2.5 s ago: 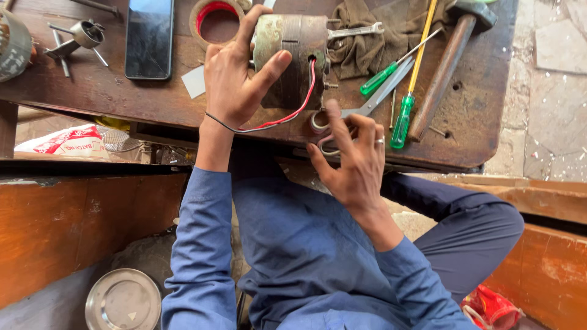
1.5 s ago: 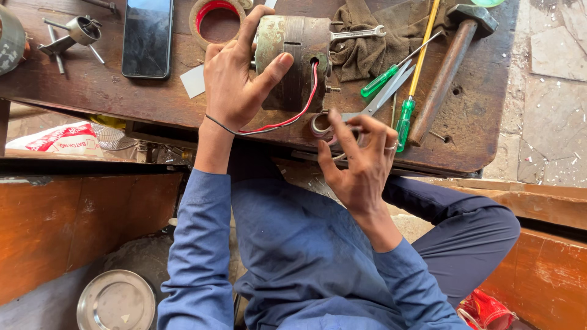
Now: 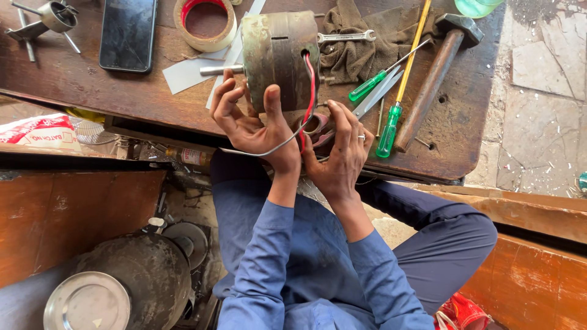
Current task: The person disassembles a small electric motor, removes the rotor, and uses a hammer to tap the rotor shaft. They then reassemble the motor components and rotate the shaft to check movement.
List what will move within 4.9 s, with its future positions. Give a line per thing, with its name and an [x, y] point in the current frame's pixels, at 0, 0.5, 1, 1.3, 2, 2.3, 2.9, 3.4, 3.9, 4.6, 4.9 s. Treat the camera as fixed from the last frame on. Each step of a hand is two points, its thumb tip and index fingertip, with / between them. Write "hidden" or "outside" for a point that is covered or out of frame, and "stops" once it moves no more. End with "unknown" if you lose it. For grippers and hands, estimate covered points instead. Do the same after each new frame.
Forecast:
small cylindrical electric motor with wires: [281, 60] [281, 51] [282, 53] [284, 54] [287, 54] [283, 53] [284, 42] [283, 47] [281, 52] [284, 54] [281, 48]
left hand: [275, 87]/[242, 88] [301, 91]/[256, 73] [289, 88]/[248, 63] [289, 87]/[249, 61] [291, 87]/[251, 65] [288, 87]/[247, 63] [288, 86]/[246, 61] [291, 88]/[249, 63] [289, 91]/[247, 68] stops
right hand: [303, 135]/[336, 102] [304, 129]/[373, 67] [328, 114]/[329, 96] [320, 115]/[328, 87] [352, 81]/[336, 94] [333, 78]/[329, 76] [338, 70]/[327, 71] [334, 88]/[329, 78] [332, 85]/[331, 89] [345, 66]/[332, 90] [336, 87]/[334, 81]

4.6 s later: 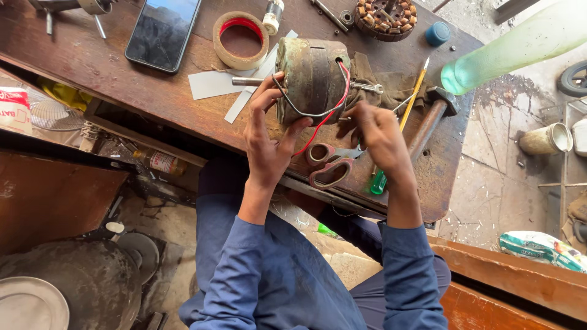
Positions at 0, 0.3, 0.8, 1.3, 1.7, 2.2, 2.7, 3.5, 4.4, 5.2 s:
small cylindrical electric motor with wires: [313, 81] [311, 75] [314, 76] [314, 75] [314, 75] [312, 74] [310, 75] [312, 70] stops
right hand: [359, 104]/[340, 121] [346, 120]/[345, 114] [355, 103]/[340, 112] [348, 114]/[351, 115] [361, 105]/[367, 108] [360, 69]/[361, 67] [338, 119]/[339, 109] [340, 117]/[342, 99] [339, 116]/[346, 109] [347, 121]/[345, 109]

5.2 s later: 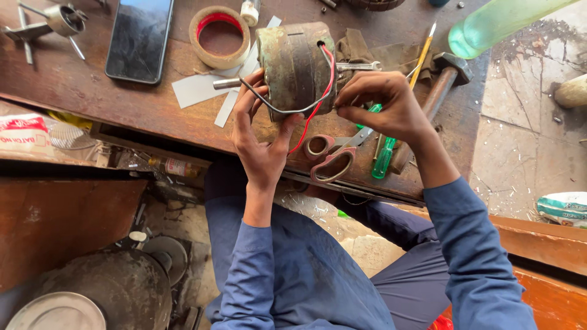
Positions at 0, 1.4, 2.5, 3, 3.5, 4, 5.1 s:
small cylindrical electric motor with wires: [296, 71] [283, 81] [284, 83] [283, 80] [281, 85] [280, 81] [288, 82]
left hand: [301, 111]/[265, 85] [309, 124]/[249, 74] stops
right hand: [344, 116]/[340, 104] [346, 134]/[331, 120] [334, 115]/[354, 127] [331, 112]/[346, 68] [326, 112]/[335, 79] [332, 109]/[340, 94] [338, 97]/[337, 82]

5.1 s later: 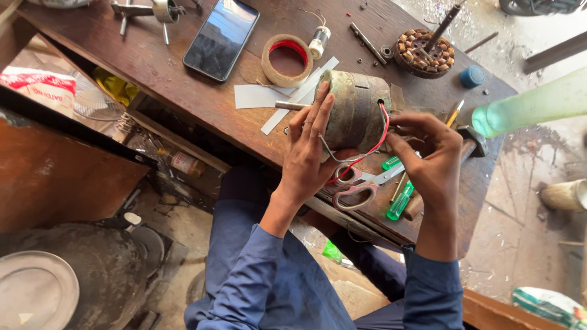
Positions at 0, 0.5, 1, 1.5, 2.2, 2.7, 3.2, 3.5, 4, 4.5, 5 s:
small cylindrical electric motor with wires: [356, 111] [346, 106] [349, 103] [346, 97] [345, 99] [351, 101] stops
left hand: [356, 151]/[327, 98] [348, 148]/[315, 98] [353, 144]/[322, 91] [349, 138]/[318, 84] stops
right hand: [394, 136]/[395, 123] [390, 125]/[382, 127] [388, 126]/[383, 116] [390, 133]/[392, 119] [369, 69]/[369, 61] [383, 117]/[384, 114] [388, 117]/[393, 107] [386, 120]/[392, 111] [387, 118]/[393, 113] [386, 120]/[392, 106] [385, 118]/[386, 109]

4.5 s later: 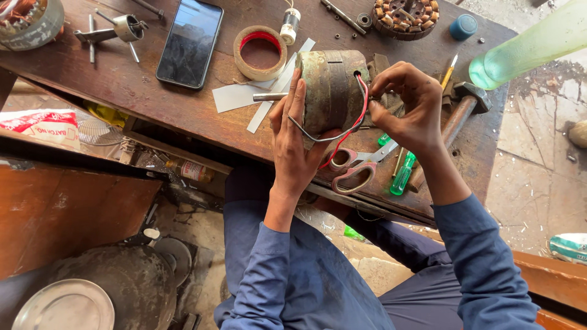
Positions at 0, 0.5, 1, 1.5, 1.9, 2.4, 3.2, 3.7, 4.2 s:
small cylindrical electric motor with wires: [333, 92] [331, 92] [332, 91] [335, 90] [350, 107] [340, 137] [334, 132] [334, 135] [329, 127]
hammer with wooden handle: [448, 131] [448, 131] [448, 131] [448, 131] [463, 154] [468, 153] [401, 191] [402, 206] [379, 207]
left hand: [342, 130]/[299, 83] [341, 131]/[298, 82] [341, 131]/[300, 83] [343, 129]/[301, 80] [353, 131]/[316, 82] [344, 161]/[308, 108] [337, 159]/[301, 105] [337, 160]/[301, 108] [331, 155]/[282, 98]
right hand: [373, 106]/[376, 91] [371, 104]/[371, 94] [381, 100]/[377, 93] [365, 70]/[374, 58] [415, 184]/[437, 176] [453, 185]/[489, 170] [414, 220]/[389, 208] [418, 236]/[392, 220] [394, 232]/[372, 220]

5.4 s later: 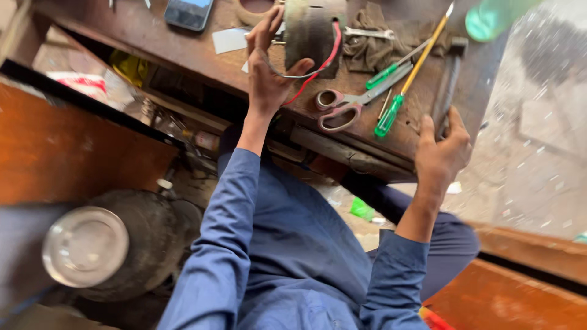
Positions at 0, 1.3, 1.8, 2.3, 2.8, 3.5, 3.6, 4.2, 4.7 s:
small cylindrical electric motor with wires: [314, 37] [322, 80] [317, 80] [324, 85] [317, 90] [326, 108] [328, 107] [327, 103] [322, 103]
hammer with wooden handle: [448, 90] [396, 134] [396, 134] hidden hidden hidden hidden hidden hidden
long thin metal bolt: hidden hidden hidden hidden hidden hidden hidden [324, 55] [354, 42]
right hand: [423, 118]/[441, 106] [317, 120]/[334, 51] [317, 122]/[341, 53] [321, 124]/[345, 62] [318, 128]/[328, 62] [320, 142]/[345, 78] [321, 142]/[344, 76] [320, 141]/[343, 75] [318, 144]/[336, 74]

